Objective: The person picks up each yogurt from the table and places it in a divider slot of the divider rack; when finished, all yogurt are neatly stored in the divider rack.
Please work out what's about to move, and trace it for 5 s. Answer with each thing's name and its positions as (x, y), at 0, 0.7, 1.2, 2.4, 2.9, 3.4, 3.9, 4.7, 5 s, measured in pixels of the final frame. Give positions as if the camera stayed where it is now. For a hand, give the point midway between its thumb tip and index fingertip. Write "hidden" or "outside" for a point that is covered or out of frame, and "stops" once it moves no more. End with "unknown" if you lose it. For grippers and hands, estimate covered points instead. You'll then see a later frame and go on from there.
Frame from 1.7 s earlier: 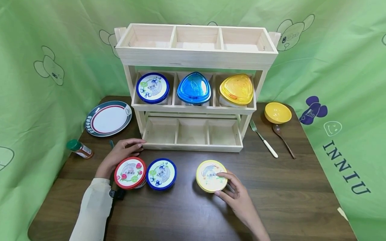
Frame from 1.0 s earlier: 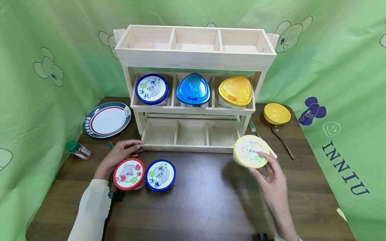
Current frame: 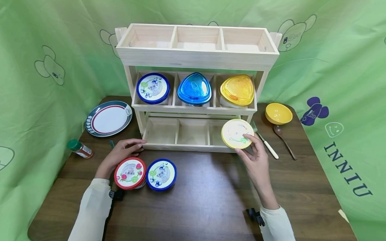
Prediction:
yellow-lidded yogurt cup: (237, 134) (226, 129) (222, 131) stops
blue-lidded yogurt cup: (161, 175) (161, 175) (161, 175) (161, 175) (161, 175) (161, 175) (161, 175) (185, 182) (201, 177)
right hand: (244, 143) (233, 137) (234, 139) (210, 152) (185, 166) (169, 180) (165, 182) (192, 190) (208, 186)

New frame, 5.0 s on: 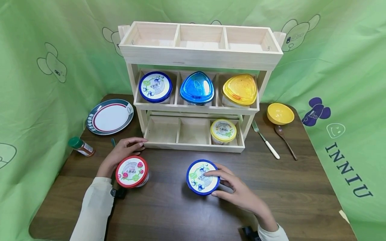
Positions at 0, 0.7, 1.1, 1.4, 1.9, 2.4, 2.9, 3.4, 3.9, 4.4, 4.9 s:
blue-lidded yogurt cup: (203, 177) (202, 153) (196, 137) (195, 131) (195, 125) (193, 130) stops
right hand: (209, 185) (210, 162) (202, 145) (199, 138) (197, 131) (197, 134) (200, 139) (179, 150) (155, 167) (145, 175) (137, 179)

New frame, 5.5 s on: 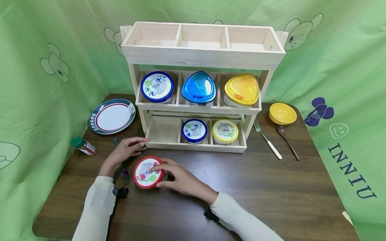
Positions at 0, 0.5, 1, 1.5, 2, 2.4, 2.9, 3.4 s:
red-lidded yogurt cup: (149, 173) (168, 181) (194, 157) (191, 142) (182, 132) (172, 128) (165, 126) (162, 126)
right hand: (154, 179) (175, 187) (200, 165) (198, 150) (188, 140) (177, 134) (168, 132) (165, 132)

